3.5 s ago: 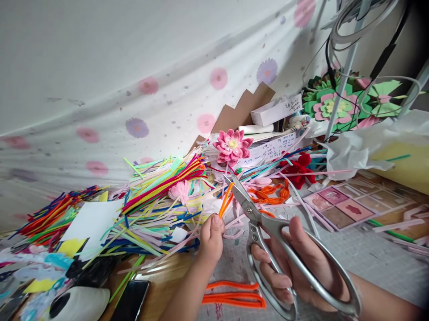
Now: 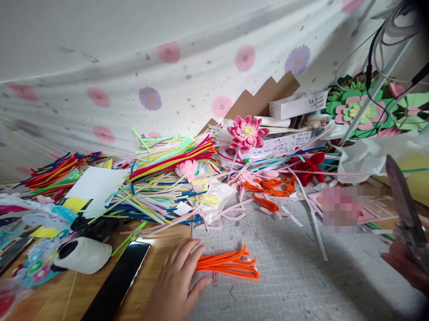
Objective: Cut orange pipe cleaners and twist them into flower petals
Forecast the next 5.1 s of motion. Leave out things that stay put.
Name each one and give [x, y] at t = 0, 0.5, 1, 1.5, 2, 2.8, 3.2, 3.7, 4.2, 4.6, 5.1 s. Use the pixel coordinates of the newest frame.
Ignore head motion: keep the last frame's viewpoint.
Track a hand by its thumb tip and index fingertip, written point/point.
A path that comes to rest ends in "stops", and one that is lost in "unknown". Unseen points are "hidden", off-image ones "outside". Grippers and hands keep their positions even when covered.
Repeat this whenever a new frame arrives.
silver metal scissors: hidden hidden [259, 190] [234, 183] stops
orange pipe cleaner: hidden hidden hidden hidden hidden [238, 238] [240, 257] [239, 259] [238, 245] [244, 270] [244, 277]

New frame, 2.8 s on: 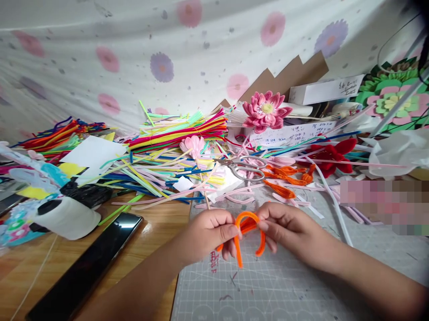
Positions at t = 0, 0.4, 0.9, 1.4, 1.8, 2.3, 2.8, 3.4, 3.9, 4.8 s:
orange pipe cleaner: [247, 218] [248, 239] [247, 241] [246, 227] [253, 255] [250, 265] [262, 264] stops
orange pipe cleaner: hidden hidden hidden hidden hidden hidden hidden [243, 221] [250, 213] [253, 221]
left hand: [245, 230]/[238, 244] [251, 229]/[255, 245] [251, 230]/[254, 252] [251, 235]/[249, 254] [259, 253]/[253, 277] [238, 253]/[222, 266] [220, 232]/[214, 239] [225, 225]/[225, 234] [240, 230]/[235, 245] [270, 252]/[266, 265]
right hand: [255, 220]/[256, 232] [248, 233]/[252, 247] [246, 230]/[250, 246] [254, 235]/[245, 225] [261, 257]/[244, 255] [269, 250]/[254, 255] [259, 222]/[256, 224] [268, 219]/[262, 219] [261, 221]/[263, 229] [259, 217]/[261, 229]

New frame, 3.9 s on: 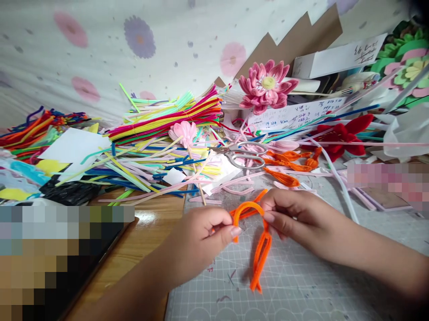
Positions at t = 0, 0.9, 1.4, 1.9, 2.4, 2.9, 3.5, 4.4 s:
orange pipe cleaner: [248, 207] [251, 219] [270, 262] [271, 261] [266, 254] [256, 286] stops
left hand: [237, 227]/[232, 243] [272, 256]/[267, 268] [274, 292]/outside [264, 290]/[254, 316] [259, 274]/[243, 300] [228, 242]/[214, 256] [216, 222]/[215, 233] [228, 223]/[244, 237]
right hand: [260, 216]/[263, 225] [258, 215]/[261, 227] [287, 280]/[265, 269] unknown

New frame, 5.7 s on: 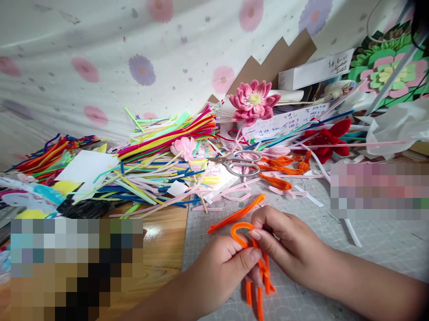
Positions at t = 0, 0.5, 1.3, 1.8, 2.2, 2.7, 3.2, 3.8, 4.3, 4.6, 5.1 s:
orange pipe cleaner: [241, 228] [225, 224] [228, 222] [242, 207] [243, 203] [241, 220] [249, 262] [247, 261] [237, 244] [219, 203] [240, 230]
left hand: [263, 250]/[263, 281] [242, 236]/[241, 260] [242, 232]/[240, 260] [242, 235]/[239, 257] [236, 229]/[232, 246] [243, 247]/[239, 221] [246, 259]/[237, 269] [239, 245]/[231, 266] [231, 234]/[225, 250] [216, 213]/[223, 213] [232, 223]/[230, 242]
right hand: [253, 232]/[257, 239] [245, 250]/[252, 269] [253, 255]/[249, 272] [261, 216]/[257, 234] [254, 247]/[255, 249] [247, 263]/[263, 287] [257, 277]/[253, 293] [263, 275]/[256, 299] [256, 251]/[251, 271] [247, 219]/[244, 236] [245, 228]/[241, 236]

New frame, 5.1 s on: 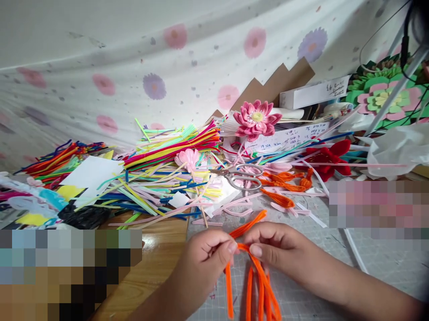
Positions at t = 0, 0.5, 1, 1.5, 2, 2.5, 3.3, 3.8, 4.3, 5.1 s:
orange pipe cleaner: [243, 249] [243, 251] [248, 280] [247, 288] [249, 261] [254, 252] [253, 259] [248, 276] [239, 319] [239, 319]
left hand: [234, 240]/[232, 261] [239, 252]/[235, 265] [248, 277]/[246, 286] [246, 265]/[244, 275] [257, 268]/[257, 273] [256, 266]/[253, 291] [236, 270]/[228, 291] [236, 288]/[231, 314] [221, 242]/[220, 236] [225, 234]/[220, 251]
right hand: [248, 247]/[244, 255] [247, 247]/[253, 256] [248, 278]/[256, 285] [253, 273]/[253, 291] [257, 245]/[255, 254] [259, 239]/[253, 226] [264, 245]/[286, 271] [261, 219]/[265, 228] [251, 224]/[250, 226] [256, 231]/[256, 235]

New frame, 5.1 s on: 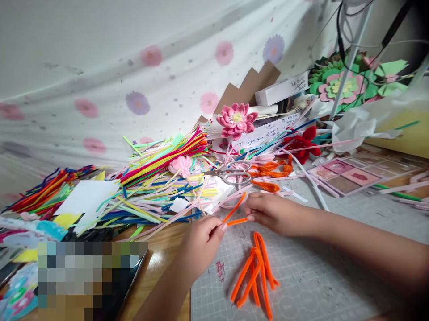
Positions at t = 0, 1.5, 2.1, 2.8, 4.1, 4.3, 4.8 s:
orange pipe cleaner: [237, 222] [243, 235] [244, 239] [244, 243] [234, 262] [234, 262] hidden
orange pipe cleaner: [235, 209] [235, 209] [235, 209] [235, 209] [234, 219] [237, 225] [236, 224]
left hand: [224, 225]/[222, 240] [253, 246]/[251, 272] [257, 253]/[253, 273] [252, 263]/[241, 281] [230, 230]/[227, 245] [244, 240]/[245, 252] [242, 238]/[243, 251]
right hand: [250, 216]/[250, 220] [244, 221]/[248, 227] [242, 227]/[246, 233] [249, 216]/[256, 235] [247, 215]/[249, 221] [242, 219]/[249, 227] [240, 221]/[245, 228]

